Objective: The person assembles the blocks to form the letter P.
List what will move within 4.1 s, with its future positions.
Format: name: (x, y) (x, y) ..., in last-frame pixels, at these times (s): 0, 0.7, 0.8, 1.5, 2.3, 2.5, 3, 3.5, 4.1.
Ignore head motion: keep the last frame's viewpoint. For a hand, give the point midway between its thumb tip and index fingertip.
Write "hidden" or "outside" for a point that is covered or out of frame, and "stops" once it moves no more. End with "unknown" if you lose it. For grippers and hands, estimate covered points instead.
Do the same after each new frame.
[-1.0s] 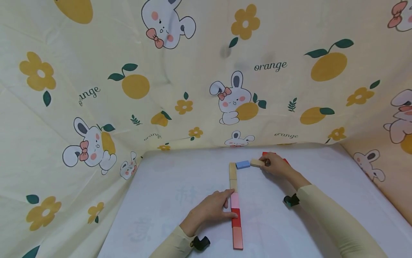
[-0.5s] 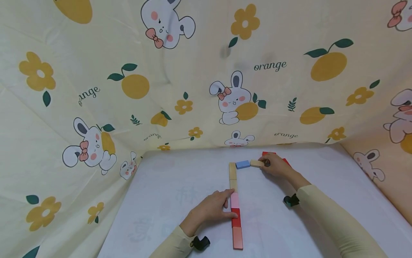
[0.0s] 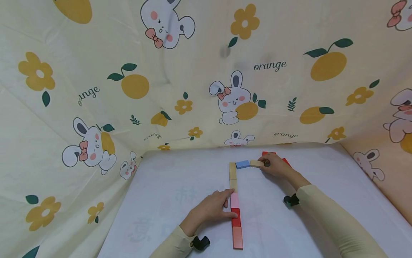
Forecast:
right hand: (263, 165) (263, 165) (263, 165) (263, 165) (277, 166) (278, 167) (276, 167) (276, 170) (278, 172)

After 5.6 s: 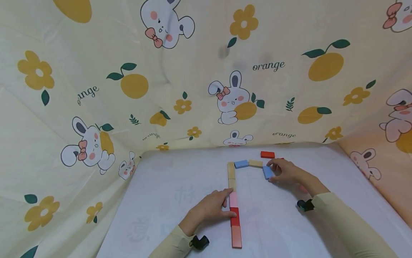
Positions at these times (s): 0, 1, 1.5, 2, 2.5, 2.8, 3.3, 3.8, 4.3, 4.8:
small pink cube: hidden hidden hidden (305, 188) (303, 187) (292, 185) (273, 183) (256, 185) (245, 188) (242, 189)
right hand: (270, 174) (282, 174) (297, 182) (308, 189) (307, 189) (296, 187) (277, 184) (260, 186) (250, 189) (246, 190)

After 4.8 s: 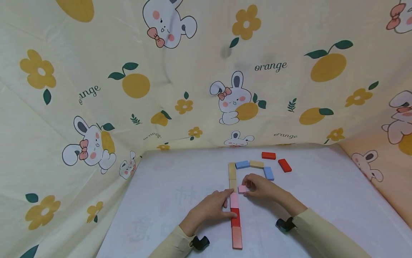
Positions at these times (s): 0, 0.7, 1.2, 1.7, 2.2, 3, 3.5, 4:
red block: (285, 166) (285, 166) (285, 166) (285, 166) (285, 165) (285, 165) (283, 165) (274, 169)
right hand: (247, 191) (245, 191) (256, 183) (277, 169) (286, 165) (289, 168) (287, 167) (277, 171)

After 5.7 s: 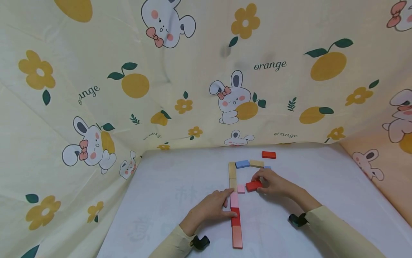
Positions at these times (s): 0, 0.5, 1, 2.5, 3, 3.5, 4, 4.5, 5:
red block: (269, 155) (269, 155) (269, 155) (269, 155) (269, 155) (269, 155) (269, 155) (271, 156) (269, 165)
right hand: (258, 186) (257, 187) (256, 188) (269, 163) (272, 156) (271, 156) (273, 156) (274, 157) (272, 166)

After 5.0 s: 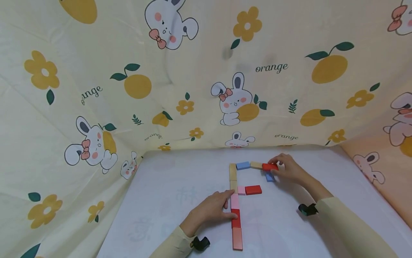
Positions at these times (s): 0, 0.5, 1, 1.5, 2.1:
red block: (270, 167) (269, 177) (270, 184) stops
right hand: (273, 168) (273, 178) (273, 185) stops

